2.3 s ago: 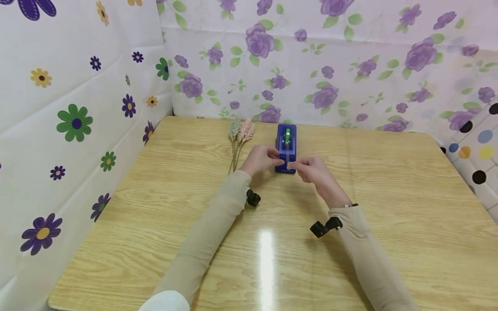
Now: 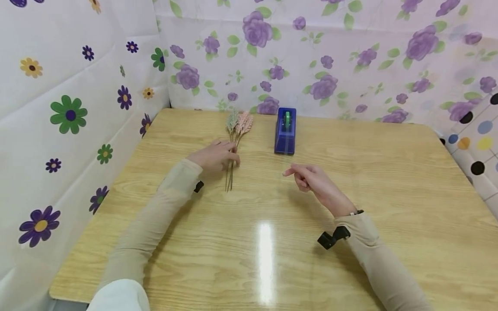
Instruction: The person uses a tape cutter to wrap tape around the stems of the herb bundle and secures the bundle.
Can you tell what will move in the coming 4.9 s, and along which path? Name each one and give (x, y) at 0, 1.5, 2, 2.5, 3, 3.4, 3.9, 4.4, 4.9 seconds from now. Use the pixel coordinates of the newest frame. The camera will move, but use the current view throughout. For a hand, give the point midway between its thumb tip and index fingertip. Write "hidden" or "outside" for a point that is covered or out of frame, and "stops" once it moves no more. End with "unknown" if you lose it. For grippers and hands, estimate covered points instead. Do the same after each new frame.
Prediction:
pink and green herb bundle: (236, 143) (217, 149) (215, 151) (218, 150) (222, 156) (234, 160) (239, 165) (236, 163) (235, 163)
left hand: (230, 167) (233, 170) (243, 159) (255, 159) (262, 166) (279, 170) (283, 175) (281, 170) (280, 170)
right hand: (284, 170) (283, 170) (286, 167) (291, 162) (289, 163) (288, 167) (290, 168) (288, 169) (286, 170)

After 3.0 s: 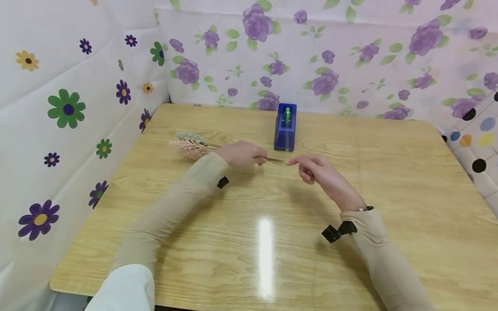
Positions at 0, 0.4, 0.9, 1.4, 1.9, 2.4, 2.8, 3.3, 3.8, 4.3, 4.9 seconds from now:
pink and green herb bundle: (222, 152) (234, 157) (238, 161) stops
left hand: (261, 163) (278, 167) (283, 172) (280, 167) stops

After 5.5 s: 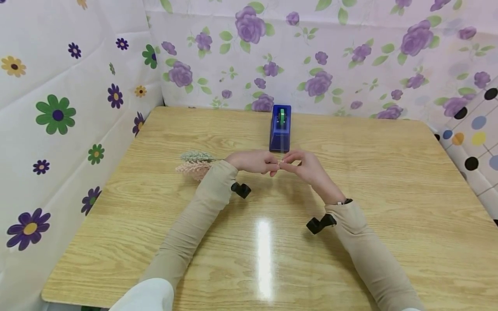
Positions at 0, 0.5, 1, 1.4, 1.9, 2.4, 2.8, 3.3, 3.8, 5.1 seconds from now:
left hand: (272, 171) (270, 168) (271, 168) (269, 167) (270, 166) (269, 164) (268, 162) (267, 164) stops
right hand: (277, 166) (285, 165) (288, 166) (288, 167) (289, 167) (290, 167) (290, 167) (290, 165) (288, 162) (288, 159)

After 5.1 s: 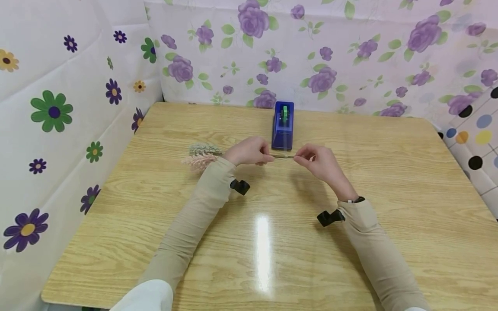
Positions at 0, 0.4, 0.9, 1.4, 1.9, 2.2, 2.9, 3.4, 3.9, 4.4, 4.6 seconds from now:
pink and green herb bundle: (233, 156) (235, 158) (235, 151) (234, 151) (233, 158) (232, 155) (236, 144) (237, 146) (236, 145) (234, 149) (234, 151)
left hand: (267, 161) (267, 159) (268, 157) (267, 157) (267, 158) (268, 155) stops

